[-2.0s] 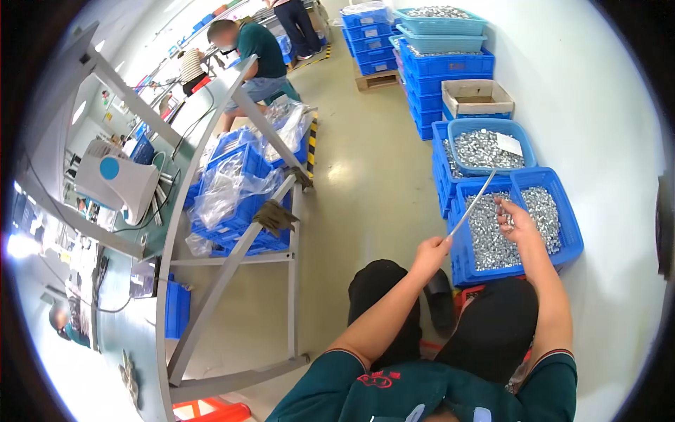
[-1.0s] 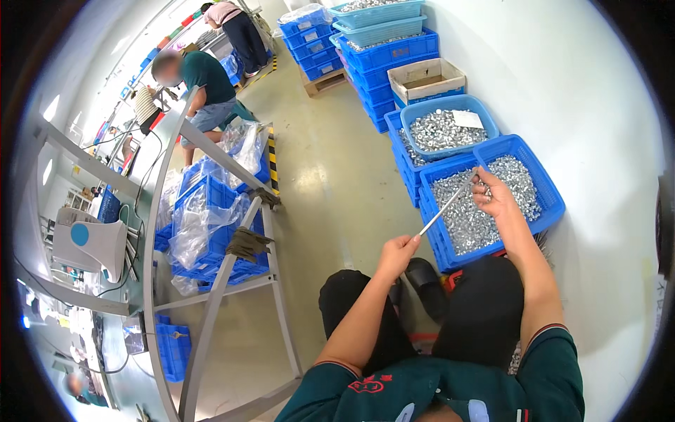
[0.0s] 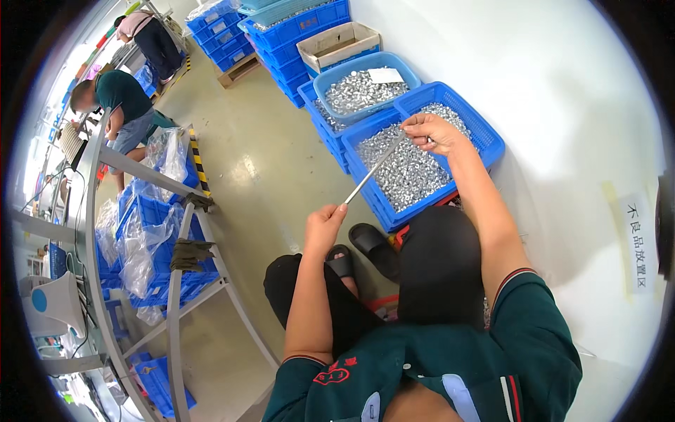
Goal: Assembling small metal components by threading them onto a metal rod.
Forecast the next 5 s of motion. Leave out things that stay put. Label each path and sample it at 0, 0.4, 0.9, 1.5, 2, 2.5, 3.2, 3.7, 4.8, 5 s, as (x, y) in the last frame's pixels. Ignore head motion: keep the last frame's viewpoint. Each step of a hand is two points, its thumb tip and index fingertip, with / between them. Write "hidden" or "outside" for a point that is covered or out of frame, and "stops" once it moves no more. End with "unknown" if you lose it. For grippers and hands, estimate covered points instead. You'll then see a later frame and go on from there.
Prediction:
thin metal rod: (373, 171) (376, 164) (378, 162) (376, 144) (374, 148) (373, 161) (374, 162) (379, 149) (376, 168) (377, 162)
handful of small metal parts: (425, 139) (427, 136) (423, 136) (406, 159) (422, 141) (419, 137) (418, 135) (405, 142) (425, 135) (423, 132)
left hand: (344, 205)/(338, 223) (347, 201)/(343, 219) (347, 200)/(344, 219) (355, 188)/(356, 206) (350, 192)/(349, 210) (347, 202)/(344, 219) (347, 203)/(343, 220) (359, 197)/(358, 215) (348, 204)/(344, 221) (347, 203)/(343, 221)
right hand: (407, 130)/(405, 129) (415, 117)/(406, 120) (413, 112)/(404, 119) (382, 155)/(382, 160) (410, 119)/(404, 125) (415, 109)/(402, 119) (405, 114)/(397, 125) (393, 118)/(386, 127) (405, 118)/(406, 125) (404, 114)/(403, 122)

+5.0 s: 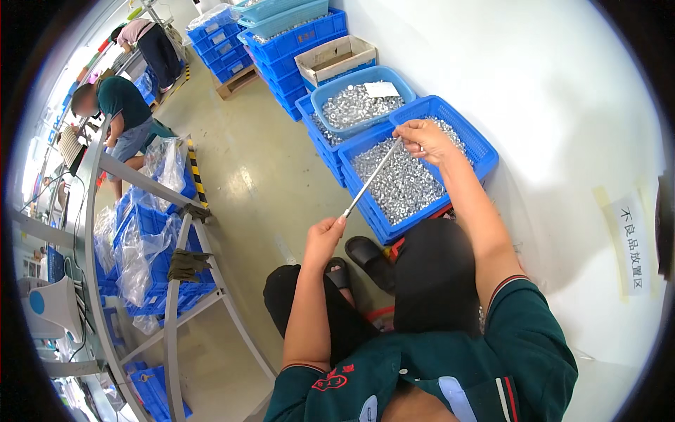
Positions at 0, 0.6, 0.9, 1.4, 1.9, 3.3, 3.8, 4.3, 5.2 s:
thin metal rod: (372, 176) (375, 169) (372, 172) (374, 160) (370, 168) (375, 170) (375, 170) (375, 169) (356, 157)
handful of small metal parts: (418, 147) (420, 144) (413, 144) (409, 158) (415, 150) (417, 146) (415, 145) (409, 142) (404, 160)
left hand: (343, 217)/(340, 235) (346, 214)/(345, 233) (346, 213)/(344, 231) (352, 206)/(350, 225) (345, 212)/(343, 231) (346, 213)/(344, 231) (347, 213)/(345, 231) (348, 215)/(346, 234) (340, 205)/(341, 223)
right hand: (399, 129)/(398, 136) (406, 122)/(399, 129) (399, 125)/(397, 131) (392, 143)/(387, 150) (405, 128)/(401, 135) (409, 122)/(402, 127) (404, 125)/(399, 129) (399, 120)/(395, 126) (393, 148)/(385, 152)

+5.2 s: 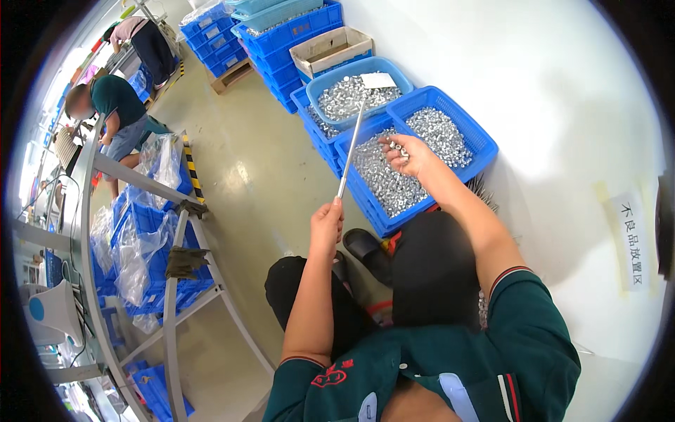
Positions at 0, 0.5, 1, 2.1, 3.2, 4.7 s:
thin metal rod: (351, 150) (365, 166) (364, 172) (365, 172) (360, 162) (362, 159)
right hand: (389, 140)/(381, 145) (398, 121)/(387, 123) (390, 129)/(385, 131) (395, 123)/(391, 128) (402, 119)/(397, 128) (391, 134)/(383, 137)

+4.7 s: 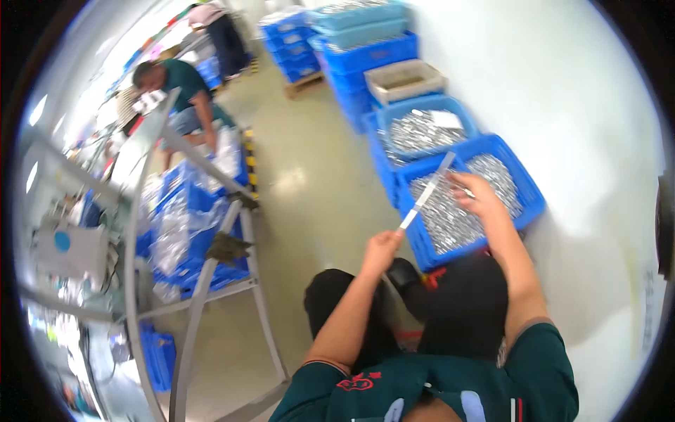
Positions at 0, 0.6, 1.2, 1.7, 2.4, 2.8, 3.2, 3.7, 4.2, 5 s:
thin metal rod: (427, 192) (434, 204) (426, 188) (428, 194) (434, 203) (432, 205) (431, 198) (426, 196) (431, 212) (416, 182)
handful of small metal parts: (465, 192) (475, 184) (463, 197) (463, 197) (473, 189) (475, 186) (455, 194) (467, 192) (481, 189) (467, 192)
right hand: (457, 175)/(449, 175) (470, 160)/(465, 167) (451, 185)/(445, 184) (456, 181)/(451, 184) (472, 162)/(462, 167) (466, 163)/(460, 171) (446, 178)/(440, 186) (461, 172)/(455, 175) (476, 162)/(470, 167) (457, 178)/(454, 182)

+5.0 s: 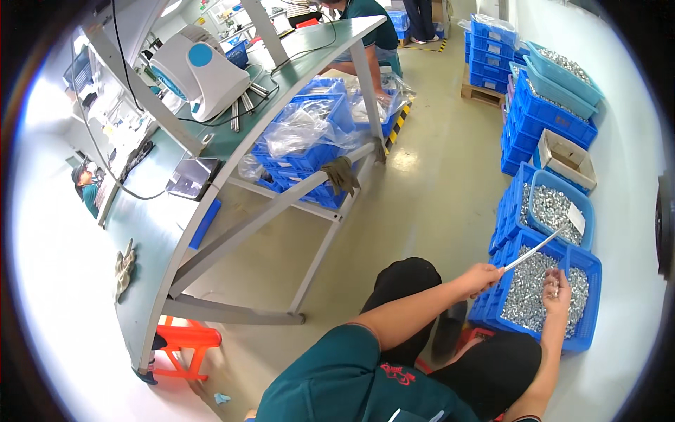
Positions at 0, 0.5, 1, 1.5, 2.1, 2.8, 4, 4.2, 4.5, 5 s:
thin metal rod: (536, 248) (535, 260) (533, 272) (533, 279) (537, 275) (540, 274) (534, 265) (533, 269) (533, 274) (536, 264)
handful of small metal parts: (554, 287) (560, 283) (568, 288) (564, 289) (570, 283) (572, 283) (560, 283) (564, 283) (564, 284) (546, 286)
left hand: (503, 270)/(491, 283) (504, 274)/(491, 285) (499, 280)/(487, 288) (496, 285)/(485, 290) (499, 282)/(486, 287) (498, 285)/(485, 292) (497, 275)/(484, 284) stops
right hand: (556, 270)/(551, 271) (568, 271)/(562, 274) (578, 271)/(572, 268) (576, 269)/(570, 266) (581, 264)/(574, 264) (584, 265)/(578, 259) (569, 266)/(561, 264) (575, 267)/(566, 267) (575, 266)/(567, 264) (545, 267)/(539, 265)

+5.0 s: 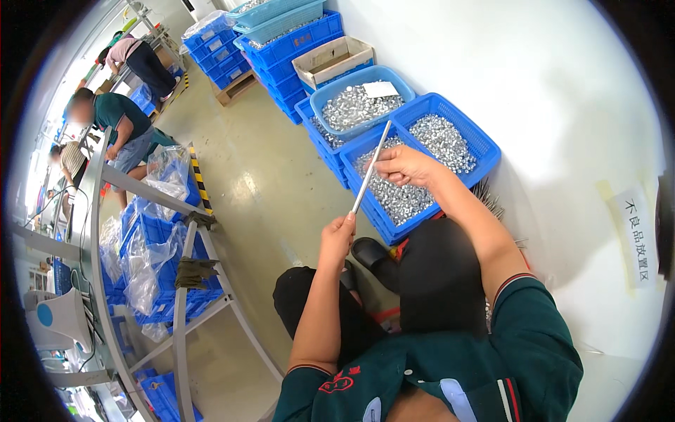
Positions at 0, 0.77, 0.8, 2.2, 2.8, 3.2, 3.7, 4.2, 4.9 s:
thin metal rod: (371, 168) (378, 180) (378, 180) (376, 180) (368, 168) (359, 167) (366, 171) (376, 180) (377, 178)
handful of small metal parts: (398, 172) (417, 151) (417, 152) (416, 154) (399, 168) (406, 170) (409, 168) (412, 152) (415, 151)
right hand: (379, 162)/(374, 166) (407, 129)/(402, 136) (407, 129)/(402, 136) (408, 126)/(402, 139) (383, 150)/(379, 161) (400, 156)/(396, 164) (401, 150)/(395, 154) (407, 129)/(399, 134) (404, 129)/(397, 134)

